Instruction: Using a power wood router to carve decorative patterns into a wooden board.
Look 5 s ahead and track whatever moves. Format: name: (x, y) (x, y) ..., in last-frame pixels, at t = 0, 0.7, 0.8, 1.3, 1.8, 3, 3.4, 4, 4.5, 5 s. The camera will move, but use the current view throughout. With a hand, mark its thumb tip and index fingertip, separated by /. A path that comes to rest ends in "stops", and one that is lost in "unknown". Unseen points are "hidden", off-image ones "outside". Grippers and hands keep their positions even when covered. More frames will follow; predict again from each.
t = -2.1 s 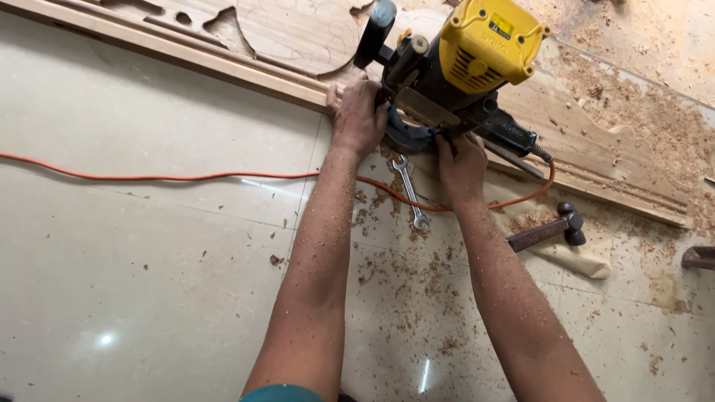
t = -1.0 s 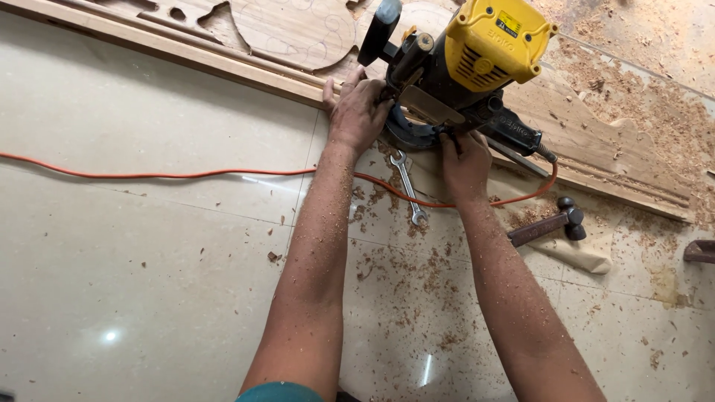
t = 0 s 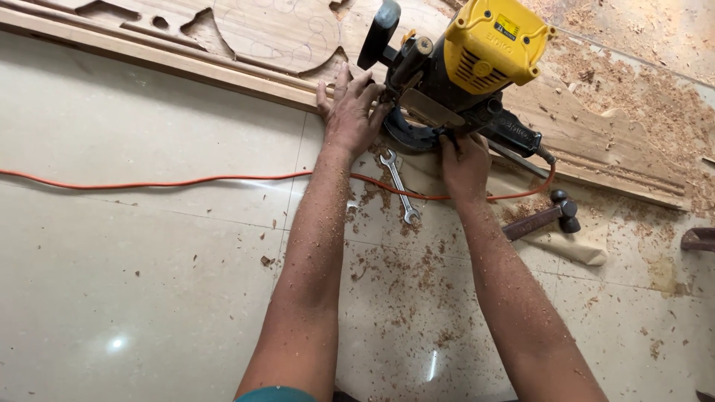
yellow and black wood router: (459, 70) (455, 69) (453, 68) (448, 67) (457, 70) (433, 59) (431, 61) (443, 62) (427, 70) (428, 73)
left hand: (389, 107)/(386, 94) (380, 107)/(382, 85) (379, 105)/(382, 84) (377, 100)/(381, 80) (386, 106)/(385, 87) (362, 101)/(362, 82) (367, 101)/(363, 84) (377, 99)/(374, 82) (375, 107)/(373, 80) (374, 107)/(371, 81)
right hand: (445, 137)/(449, 128) (442, 136)/(446, 128) (441, 136)/(446, 126) (438, 134)/(443, 126) (446, 136)/(450, 128) (424, 126)/(428, 120) (427, 129)/(432, 119) (434, 130)/(438, 127) stops

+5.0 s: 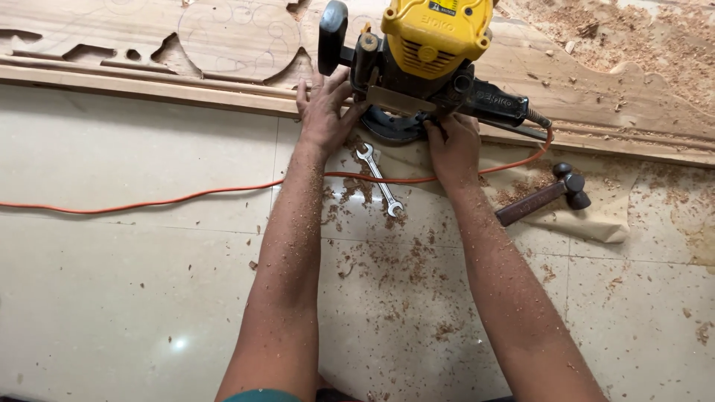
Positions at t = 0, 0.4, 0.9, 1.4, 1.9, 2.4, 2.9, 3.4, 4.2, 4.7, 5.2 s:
yellow and black wood router: (418, 64) (419, 63) (418, 64) (371, 51) (452, 38) (452, 21) (473, 21) (483, 20) (485, 25) (493, 21) (497, 21)
left hand: (369, 106)/(363, 80) (369, 105)/(363, 82) (365, 105)/(361, 79) (337, 89)/(333, 69) (384, 85)/(383, 64) (404, 75)/(401, 57) (409, 71)/(402, 50) (411, 68)/(404, 49) (409, 75)/(406, 56) (415, 73)/(413, 54) (418, 71)/(417, 53)
right hand: (429, 124)/(433, 114) (428, 123)/(433, 114) (428, 122)/(433, 110) (411, 123)/(418, 107) (496, 89)/(503, 53) (527, 47)/(528, 22) (530, 60)/(536, 32) (527, 75)/(534, 39) (498, 109)/(512, 86) (478, 90)/(485, 85) (485, 86)/(484, 86)

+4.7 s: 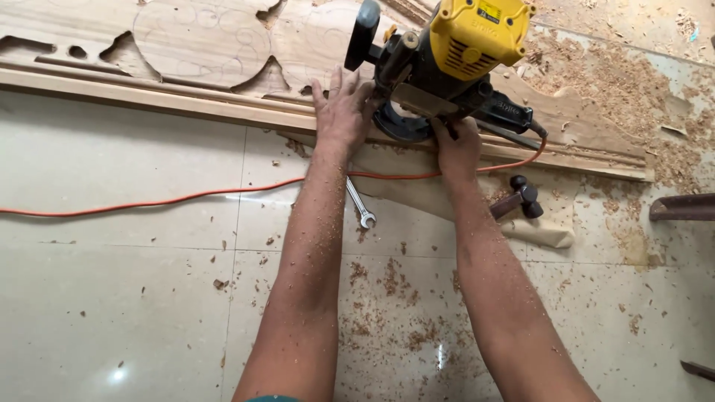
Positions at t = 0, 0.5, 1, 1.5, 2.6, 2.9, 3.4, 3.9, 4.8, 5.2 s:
left hand: (378, 102)/(375, 85) (381, 101)/(379, 84) (380, 103)/(374, 87) (378, 103)/(371, 86) (374, 100)/(372, 75) (373, 97)/(372, 73) (373, 96)/(372, 70) (370, 96)/(370, 67) (365, 92)/(364, 75) (370, 95)/(368, 78)

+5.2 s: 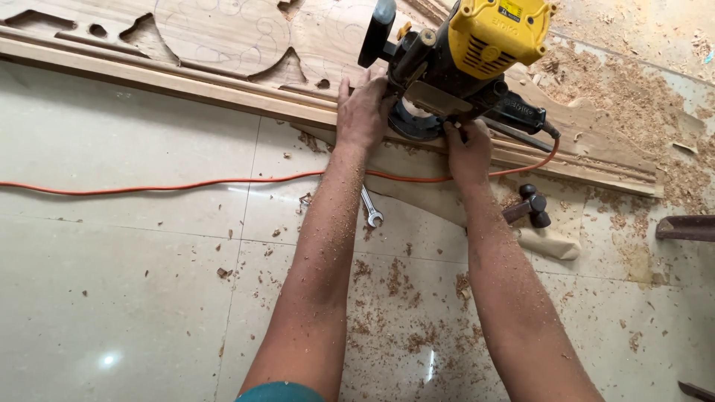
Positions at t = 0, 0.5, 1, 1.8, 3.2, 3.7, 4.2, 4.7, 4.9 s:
yellow and black wood router: (463, 61) (463, 60) (463, 60) (460, 61) (461, 66) (456, 66) (452, 64) (446, 64) (443, 68)

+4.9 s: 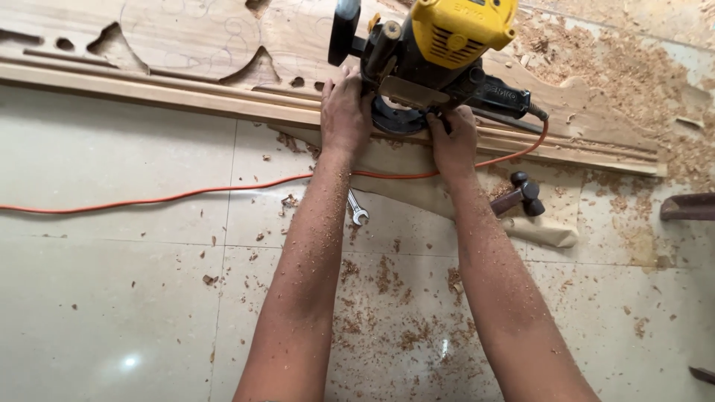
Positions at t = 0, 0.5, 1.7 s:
yellow and black wood router: (431, 56) (404, 57) (411, 63)
left hand: (364, 92)/(364, 76) (359, 102)/(357, 82) (356, 100)/(354, 87)

